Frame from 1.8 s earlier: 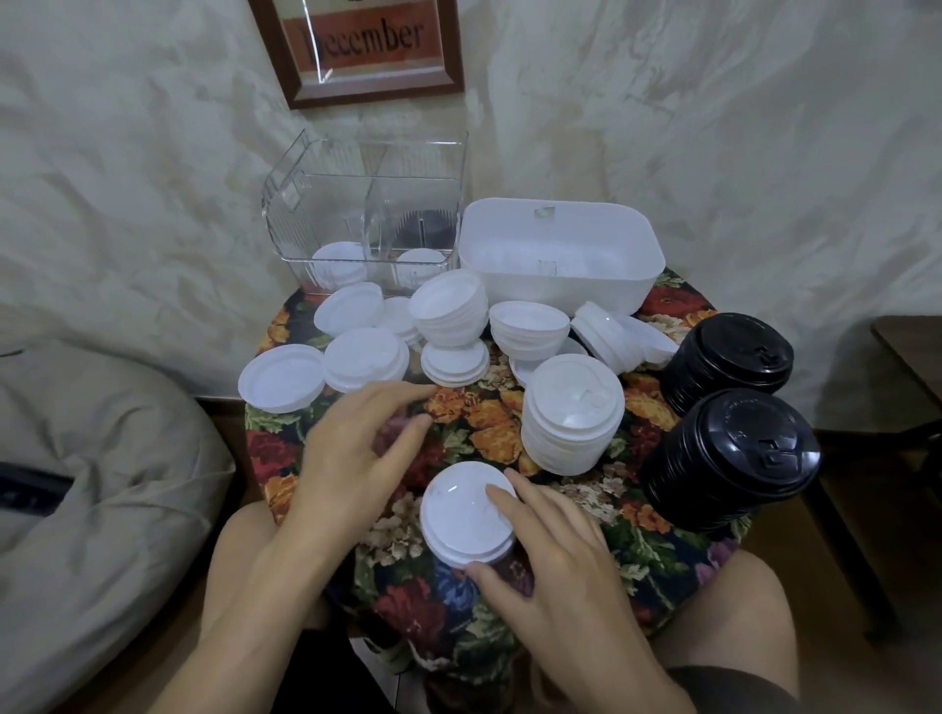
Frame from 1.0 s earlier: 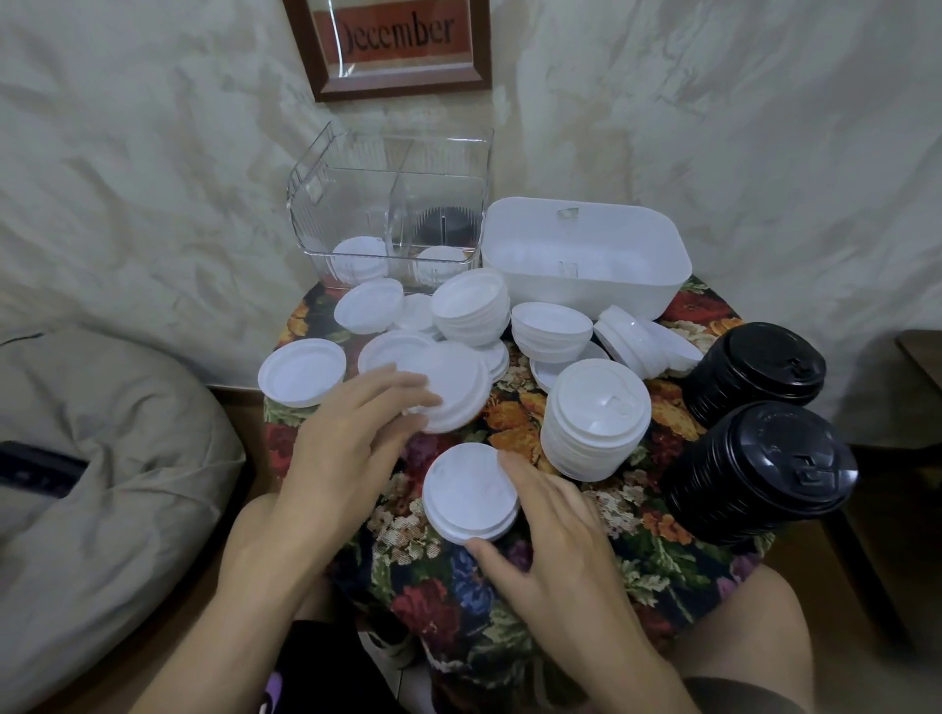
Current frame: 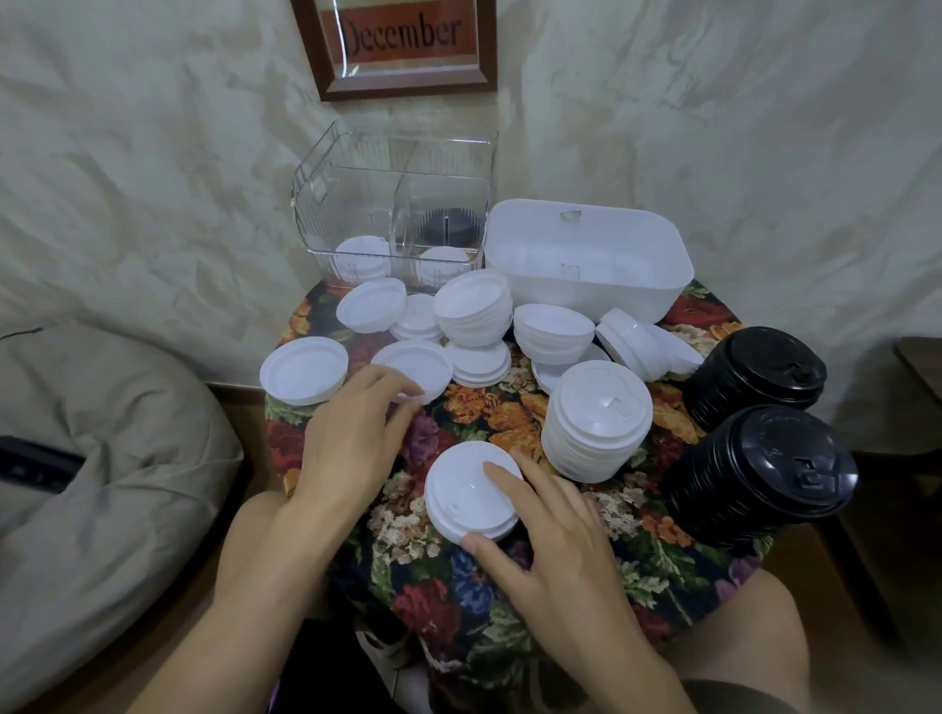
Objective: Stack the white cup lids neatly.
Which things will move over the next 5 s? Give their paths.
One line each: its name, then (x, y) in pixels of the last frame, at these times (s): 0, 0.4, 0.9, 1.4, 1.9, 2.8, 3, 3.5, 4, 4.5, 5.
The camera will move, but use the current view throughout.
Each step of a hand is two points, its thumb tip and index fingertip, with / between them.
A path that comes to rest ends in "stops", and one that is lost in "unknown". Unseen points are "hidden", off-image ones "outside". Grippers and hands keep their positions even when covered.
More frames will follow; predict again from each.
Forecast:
stack of wide white lids: (473, 498) (473, 498) (477, 506) (475, 503) (466, 485) (453, 464) (452, 464) (452, 459) stops
white cup lid: (412, 371) (425, 415) (430, 464) (468, 496) (455, 478) (447, 439) (448, 442) hidden hidden hidden hidden
white cup lid: (303, 369) (303, 369) (303, 369) (303, 369) (303, 369) (424, 421) (429, 420) (451, 442) (448, 443) (447, 444) hidden
white cup lid: (371, 305) (371, 305) (371, 305) (371, 305) (371, 305) (371, 305) (371, 305) (371, 305) (376, 303) (406, 363) (445, 436)
left hand: (415, 398)/(417, 396) (404, 427)/(407, 419) (389, 444)/(390, 400) (443, 470)/(448, 428) (373, 417)/(369, 386) (378, 397)/(389, 380) (403, 389)/(414, 371) (440, 405)/(470, 387) (389, 344)/(373, 299) (381, 351)/(380, 325) (430, 426)/(430, 407)
right hand: (468, 533)/(481, 463) (468, 532)/(501, 441) (468, 536)/(533, 421) (462, 544)/(508, 437) (457, 522)/(479, 441) (439, 497)/(496, 388) (439, 498)/(506, 386) (431, 507)/(485, 393) (443, 490)/(459, 417) (442, 490)/(457, 418) (438, 494)/(479, 393)

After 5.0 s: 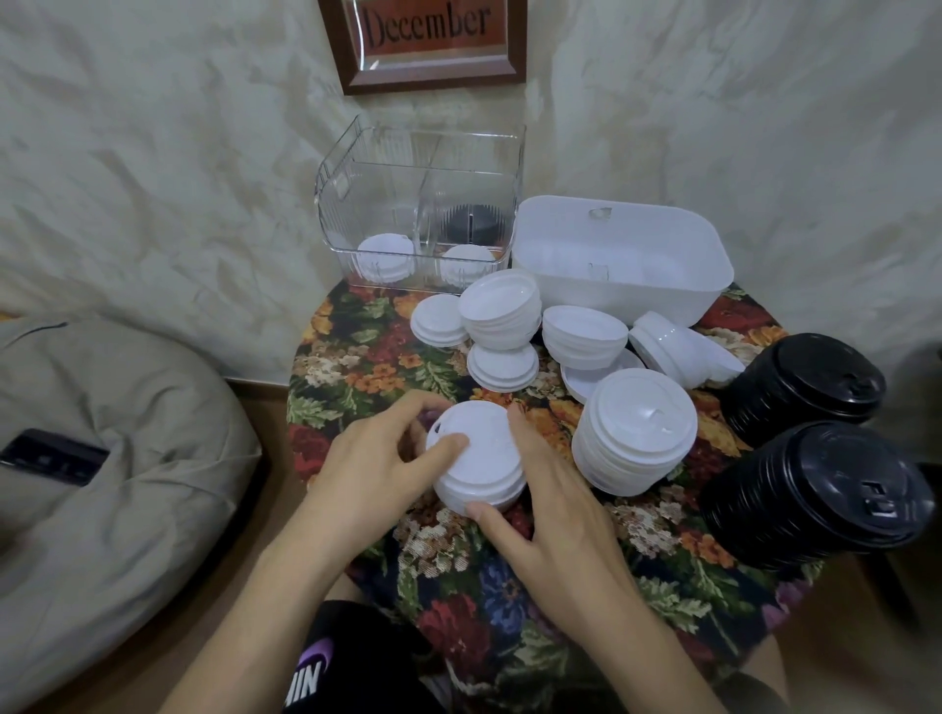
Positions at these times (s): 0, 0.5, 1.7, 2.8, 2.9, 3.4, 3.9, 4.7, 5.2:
white cup lid: (500, 296) (500, 296) (475, 349) (485, 446) (485, 446) (493, 456) stops
white cup lid: hidden hidden hidden (496, 326) (496, 326) (496, 326) (496, 326) (495, 301) (443, 376)
left hand: (458, 435)/(458, 414) (481, 341)/(474, 312) (417, 350)/(424, 348) (487, 432)/(491, 403) (484, 430)/(490, 400) (474, 428)/(487, 400) (475, 376)/(478, 340) (468, 339)/(470, 335) (402, 377)/(414, 345)
right hand: (469, 508)/(510, 401) (470, 505)/(486, 422) (472, 499)/(488, 421) (473, 504)/(520, 404) (475, 503)/(515, 411) (469, 512)/(501, 411) (470, 501)/(496, 417) (470, 503)/(501, 413) (469, 513)/(554, 391)

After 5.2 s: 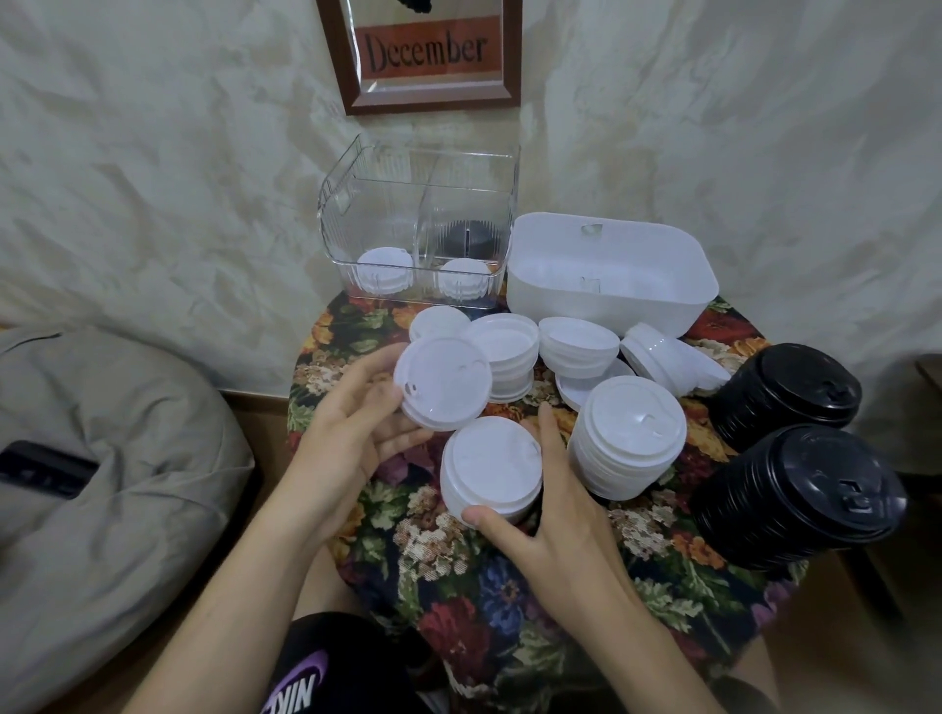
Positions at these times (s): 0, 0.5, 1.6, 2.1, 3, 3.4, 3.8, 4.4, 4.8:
white cup lid: (443, 383) (468, 442) (494, 455) (492, 453) (495, 460) stops
white cup lid: (500, 339) (500, 339) (500, 339) (500, 339) (500, 339) (500, 339) (500, 339) (476, 343) (436, 388)
left hand: (403, 384)/(414, 353) (430, 408)/(455, 391) (489, 430)/(507, 401) (489, 427)/(504, 403) (490, 428)/(502, 405) (484, 426)/(497, 391) (481, 365)/(488, 349) (432, 358)/(440, 348) (399, 390)/(396, 345)
right hand: (469, 514)/(550, 397) (465, 515)/(542, 397) (479, 496)/(528, 405) (489, 491)/(527, 401) (474, 500)/(509, 411) (468, 509)/(512, 413) (468, 510)/(510, 409) (469, 512)/(517, 409) (466, 513)/(550, 396)

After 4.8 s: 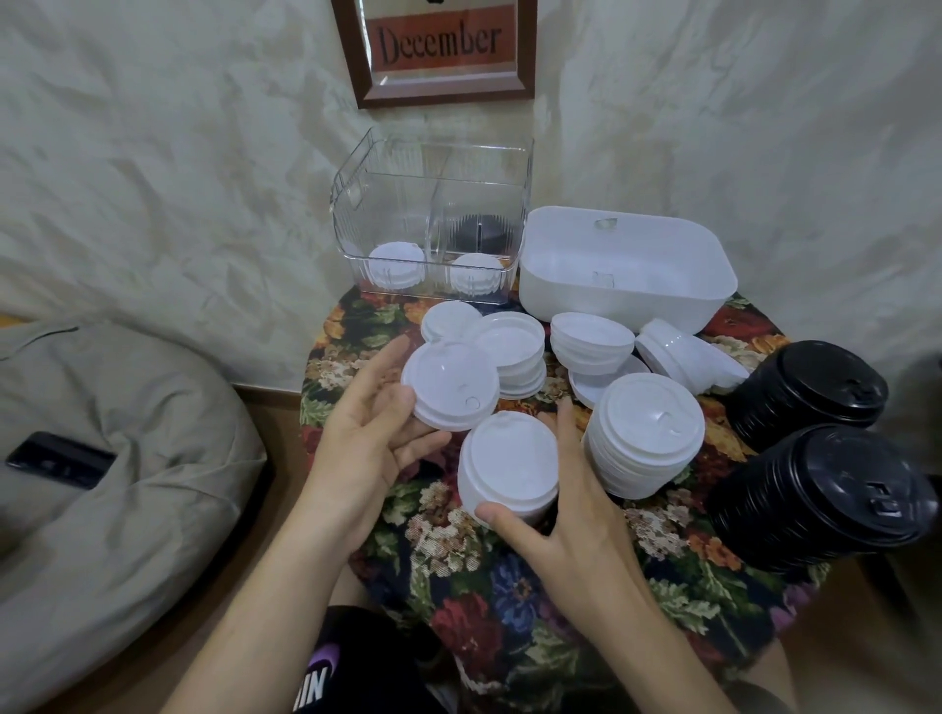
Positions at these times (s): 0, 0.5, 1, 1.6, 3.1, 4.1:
stack of wide white lids: (509, 470) (510, 478) (511, 469) (509, 470) (534, 499) (537, 504)
white cup lid: (511, 458) (521, 473) hidden hidden hidden hidden
white cup lid: (449, 384) (486, 428) (511, 448) (511, 455) (538, 485) (542, 493)
white cup lid: (506, 340) (506, 340) (506, 340) (506, 340) (506, 340) (485, 411)
left hand: (412, 386)/(408, 340) (465, 460)/(450, 388) (484, 476)/(475, 422) (507, 518)/(497, 399) (495, 381)/(491, 340) (442, 417)/(458, 404)
right hand: (479, 510)/(564, 393) (479, 509)/(559, 394) (503, 494)/(551, 399) (518, 489)/(535, 411) (514, 536)/(558, 438) (512, 546)/(591, 431)

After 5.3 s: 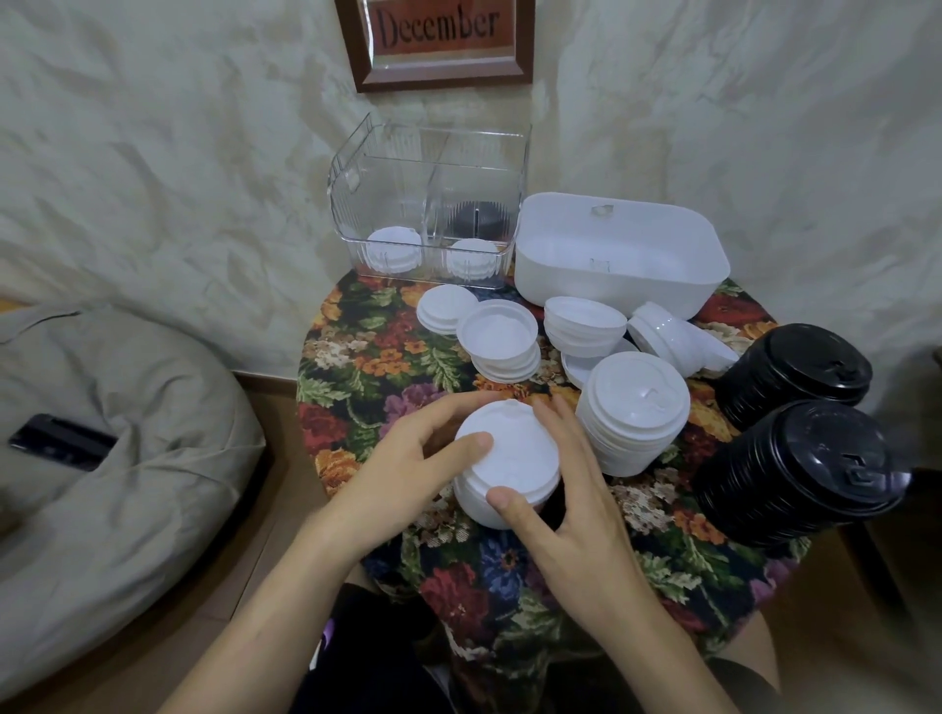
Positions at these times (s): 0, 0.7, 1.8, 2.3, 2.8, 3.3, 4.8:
stack of wide white lids: (506, 467) (507, 464) (521, 469) (523, 469) (522, 482) (523, 480) (528, 476)
white cup lid: (506, 449) (508, 446) (523, 454) (526, 453) (536, 474) hidden hidden
white cup lid: (497, 330) (497, 330) (497, 330) (493, 325) (501, 422) (514, 444) (530, 463)
left hand: (485, 433)/(501, 396) (480, 436)/(498, 413) (476, 371)/(473, 333) (452, 341)/(459, 338) (457, 395)/(481, 380) (491, 431)/(496, 399) (519, 380)/(503, 339)
right hand: (492, 488)/(534, 397) (489, 495)/(530, 394) (495, 505)/(540, 409) (498, 513)/(543, 410) (496, 507)/(577, 394) (500, 514)/(576, 392) (506, 518)/(555, 415)

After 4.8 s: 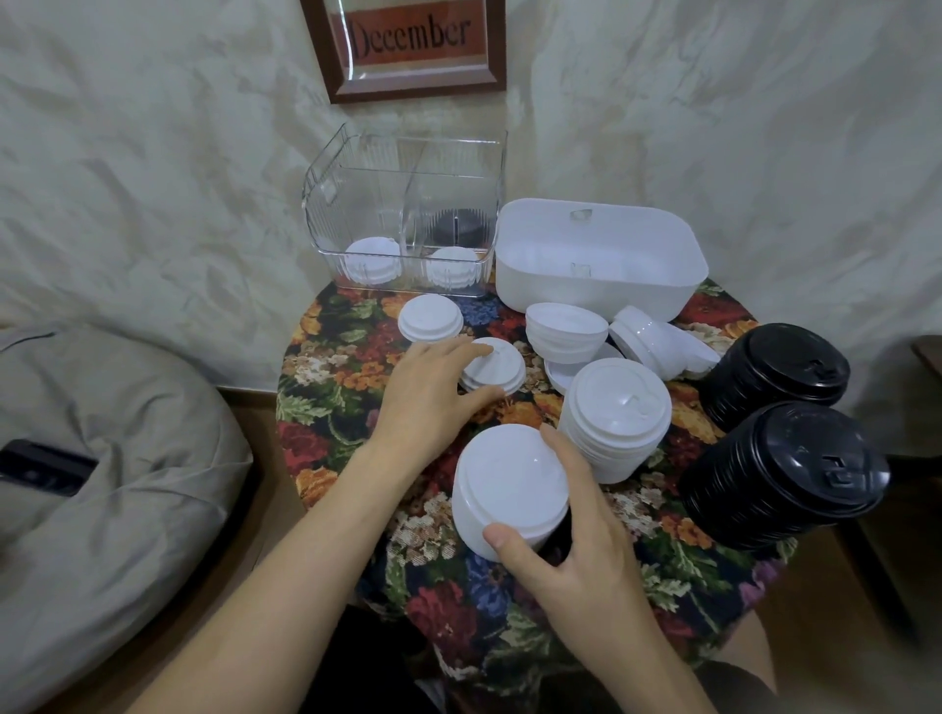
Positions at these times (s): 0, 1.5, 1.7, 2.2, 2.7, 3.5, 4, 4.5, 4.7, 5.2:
short stack of small white lids: (493, 367) (601, 342) (623, 374) (621, 382) (623, 384) stops
short stack of small white lids: (430, 319) (603, 373) (625, 402) (627, 413) stops
nested bunch of white lids: (565, 333) (565, 333) (565, 333) (565, 333) (565, 333) (565, 333) (565, 333) (565, 333) (565, 333) (510, 323)
left hand: (503, 389)/(486, 348) (609, 387)/(596, 315) (624, 422)/(632, 338) (612, 413)/(642, 343) (613, 397)/(643, 346) (615, 403)/(640, 331) (545, 364)/(560, 325) (493, 418)/(506, 394) (523, 374)/(528, 307) (480, 353)/(495, 331)
right hand: (489, 535)/(536, 426) (490, 534)/(540, 419) (490, 528)/(547, 414) (486, 531)/(540, 419) (483, 533)/(540, 425) (483, 532)/(537, 426) (486, 532)/(538, 420) (484, 566)/(547, 434) stops

